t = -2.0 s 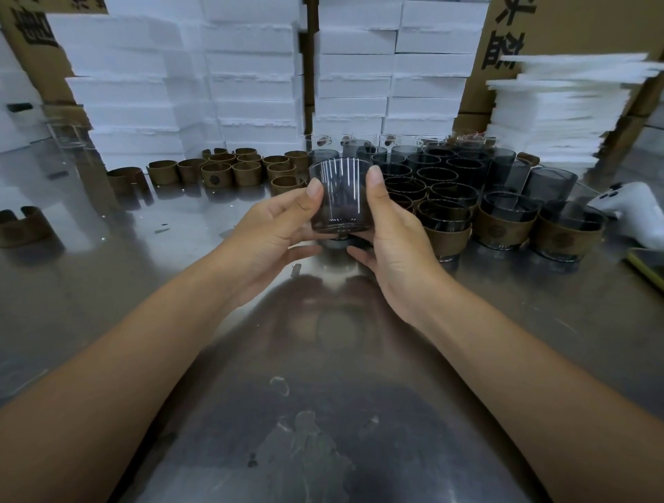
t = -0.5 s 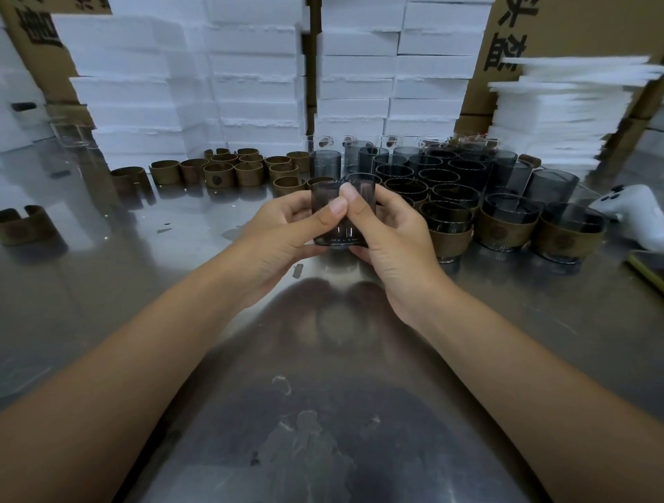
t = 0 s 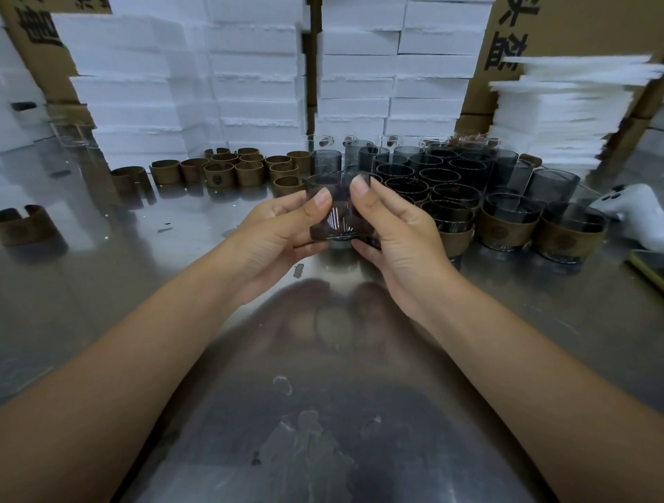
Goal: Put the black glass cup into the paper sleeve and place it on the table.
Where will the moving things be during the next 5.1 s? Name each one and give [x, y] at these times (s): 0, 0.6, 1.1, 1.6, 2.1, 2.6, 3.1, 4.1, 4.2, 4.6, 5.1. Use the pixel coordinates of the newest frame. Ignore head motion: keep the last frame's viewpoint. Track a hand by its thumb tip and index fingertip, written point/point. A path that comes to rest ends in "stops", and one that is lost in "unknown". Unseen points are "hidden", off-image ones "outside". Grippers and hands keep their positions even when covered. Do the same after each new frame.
black glass cup: [340, 207] [338, 204] [343, 206] [329, 193] [365, 186] [347, 193] [345, 197] [345, 212] stops
brown paper sleeve: [288, 187] [288, 187] [288, 187] [288, 187] [288, 187] [298, 184] [267, 177] [331, 169] [330, 171] [329, 175] [341, 188]
left hand: [335, 199]/[346, 195] [314, 175]/[338, 177] [349, 221]/[346, 194] [332, 195]/[335, 201] [293, 175]/[293, 178] [306, 196]/[299, 172] [279, 181]/[276, 189] [329, 185]/[315, 172] [330, 186]/[312, 153] [349, 200]/[330, 148] [357, 221]/[337, 154]
right hand: [349, 181]/[340, 172] [367, 182]/[344, 184] [373, 181]/[339, 206] [331, 202]/[340, 197] [372, 184]/[353, 206] [358, 189]/[331, 213] [356, 189]/[336, 211] [354, 194]/[336, 203] [355, 193]/[344, 200] [362, 184]/[347, 179] [374, 171]/[344, 183]

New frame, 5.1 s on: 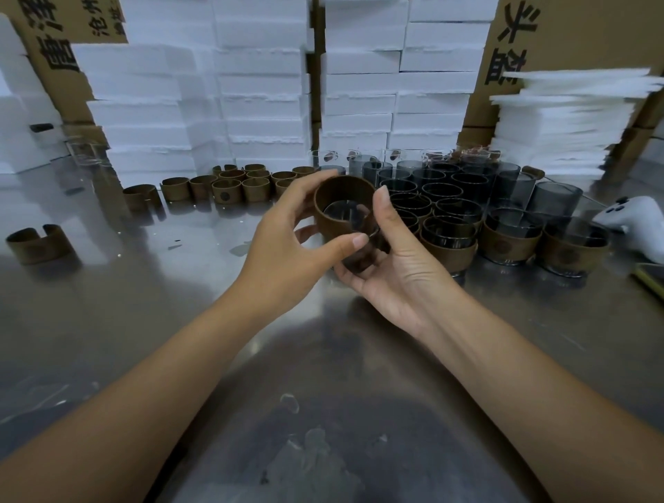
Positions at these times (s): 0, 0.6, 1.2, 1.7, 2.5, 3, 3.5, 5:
black glass cup: [353, 236] [355, 227] [351, 226] [351, 226] [349, 221] [349, 220] [359, 237] [380, 249]
brown paper sleeve: [345, 208] [355, 204] [350, 207] [352, 213] [349, 238] [345, 240] [348, 219] [375, 263]
left hand: [361, 240]/[341, 175] [345, 198]/[362, 199] [331, 199]/[362, 212] [329, 194]/[357, 215] [334, 217]/[348, 221] [331, 222]/[340, 225] [348, 238]/[341, 193] [313, 219]/[322, 213]
right hand: [377, 194]/[349, 205] [372, 200]/[354, 204] [371, 205]/[350, 203] [373, 202]/[354, 205] [381, 196]/[340, 217] [376, 201]/[347, 218] [373, 201]/[335, 213] [357, 256]/[394, 215]

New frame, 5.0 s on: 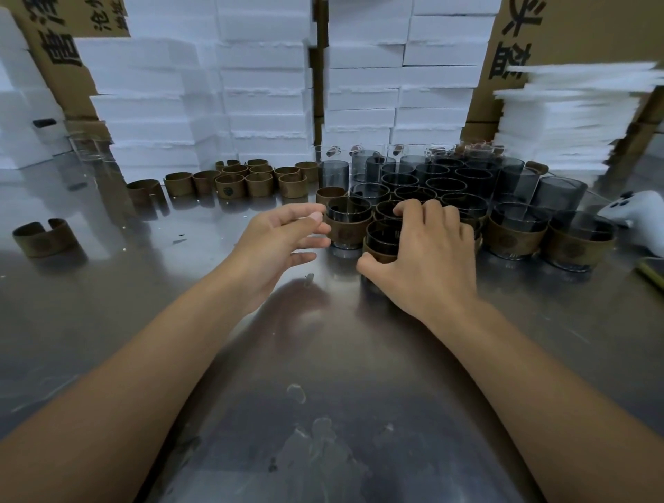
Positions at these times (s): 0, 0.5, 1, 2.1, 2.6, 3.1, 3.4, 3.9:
black glass cup: [385, 243] [393, 234] [407, 229] stops
brown paper sleeve: [380, 256] [389, 247] [409, 241] stops
black glass cup: [476, 183] [476, 183] [476, 183] [485, 179] [501, 153] [344, 185] [340, 231] [347, 232]
left hand: [318, 212]/[326, 207] [320, 215]/[328, 208] [322, 220]/[331, 214] [319, 227]/[328, 218] [317, 225]/[328, 216] [286, 181]/[320, 182] [311, 192]/[348, 206] [315, 199]/[347, 206]
right hand: [362, 249]/[398, 209] [377, 239]/[405, 202] [380, 235]/[407, 196] [488, 182]/[473, 174] [499, 144]/[513, 139] [338, 200]/[347, 189] [321, 229]/[365, 190] [312, 245]/[342, 211]

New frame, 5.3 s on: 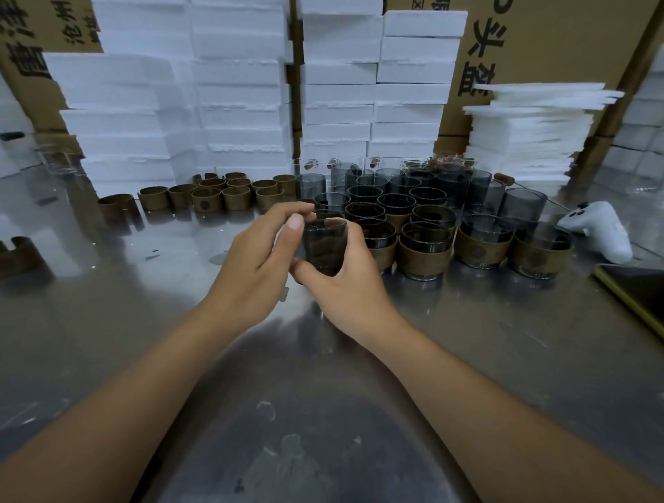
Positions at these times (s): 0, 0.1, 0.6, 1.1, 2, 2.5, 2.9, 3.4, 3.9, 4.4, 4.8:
black glass cup: [323, 247] [321, 248] [322, 249] [323, 249] [315, 255] [321, 251] [316, 248] [286, 230] [307, 242] stops
left hand: [296, 214]/[317, 202] [302, 211]/[324, 202] [303, 210]/[333, 211] [279, 205]/[298, 214] [301, 207]/[333, 214] [268, 194]/[300, 211] [326, 243]/[318, 212] [305, 219]/[281, 196] [328, 248]/[307, 206] [328, 250]/[307, 199] [328, 257]/[310, 197]
right hand: [287, 259]/[312, 225] [286, 264]/[307, 227] [284, 260]/[310, 232] [290, 252]/[316, 229] [286, 265]/[305, 235] [290, 256]/[314, 234] [285, 260]/[310, 225] [278, 261]/[311, 214] [330, 231]/[310, 232] [335, 217]/[288, 247] [334, 225]/[305, 246]

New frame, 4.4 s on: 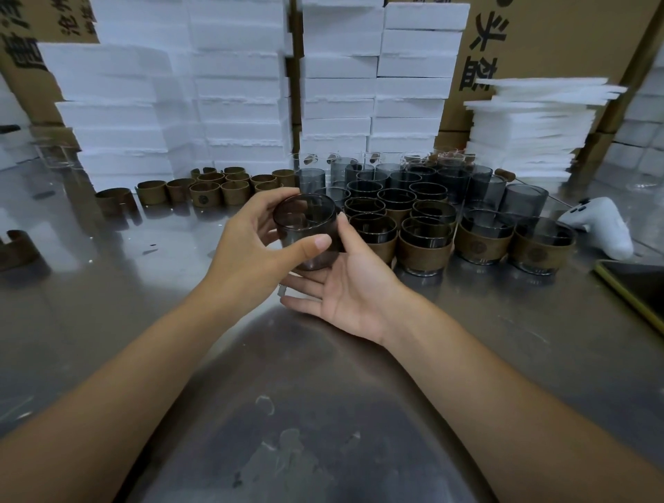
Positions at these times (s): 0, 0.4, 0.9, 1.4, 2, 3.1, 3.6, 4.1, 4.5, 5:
black glass cup: [308, 231] [308, 232] [313, 233] [307, 230] [305, 232] [310, 222] [308, 226] [314, 223] [311, 214] [313, 225]
left hand: [327, 244]/[307, 193] [328, 251]/[310, 190] [326, 248]/[310, 192] [317, 241]/[306, 189] [310, 223]/[304, 199] [297, 214]/[319, 225] [296, 203]/[311, 220] [302, 216]/[315, 216] [291, 205]/[322, 214] [306, 216]/[319, 221]
right hand: [335, 211]/[287, 242] [334, 220]/[304, 241] [336, 216]/[308, 221] [337, 211]/[287, 243] [328, 207]/[302, 227] [327, 203]/[316, 217] [316, 217]/[307, 228] [315, 212]/[317, 215] [337, 200]/[313, 216] [313, 210]/[312, 211]

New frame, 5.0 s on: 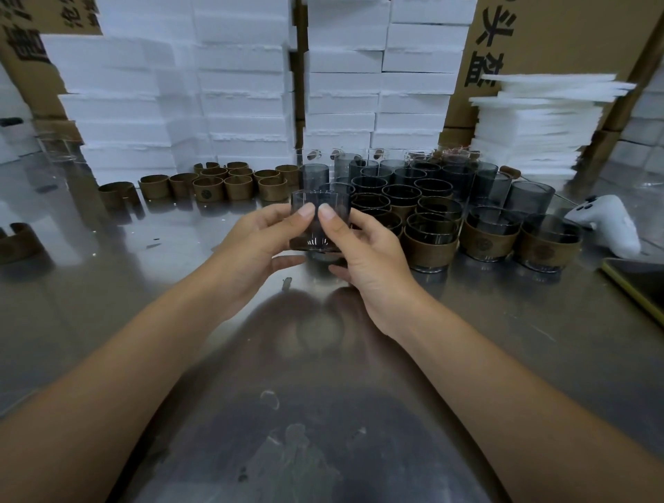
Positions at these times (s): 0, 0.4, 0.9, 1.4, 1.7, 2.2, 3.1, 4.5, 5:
black glass cup: [319, 220] [314, 212] [314, 217] [322, 217] [313, 214] [316, 221] [309, 226] [324, 232] [324, 235]
brown paper sleeve: [273, 189] [273, 189] [273, 189] [273, 189] [273, 189] [273, 189] [270, 192] [317, 205] [319, 205]
left hand: [312, 210]/[325, 216] [302, 199]/[329, 211] [300, 195]/[310, 183] [320, 223]/[315, 198] [309, 213]/[309, 216] [271, 203]/[275, 201] [264, 187]/[268, 194] [332, 232]/[317, 177] [328, 217]/[320, 166]
right hand: [319, 205]/[317, 206] [337, 202]/[314, 209] [334, 202]/[312, 217] [348, 193]/[318, 226] [312, 221]/[317, 216] [320, 217]/[317, 232] [314, 221]/[313, 230] [350, 189]/[312, 206] [339, 196]/[313, 203]

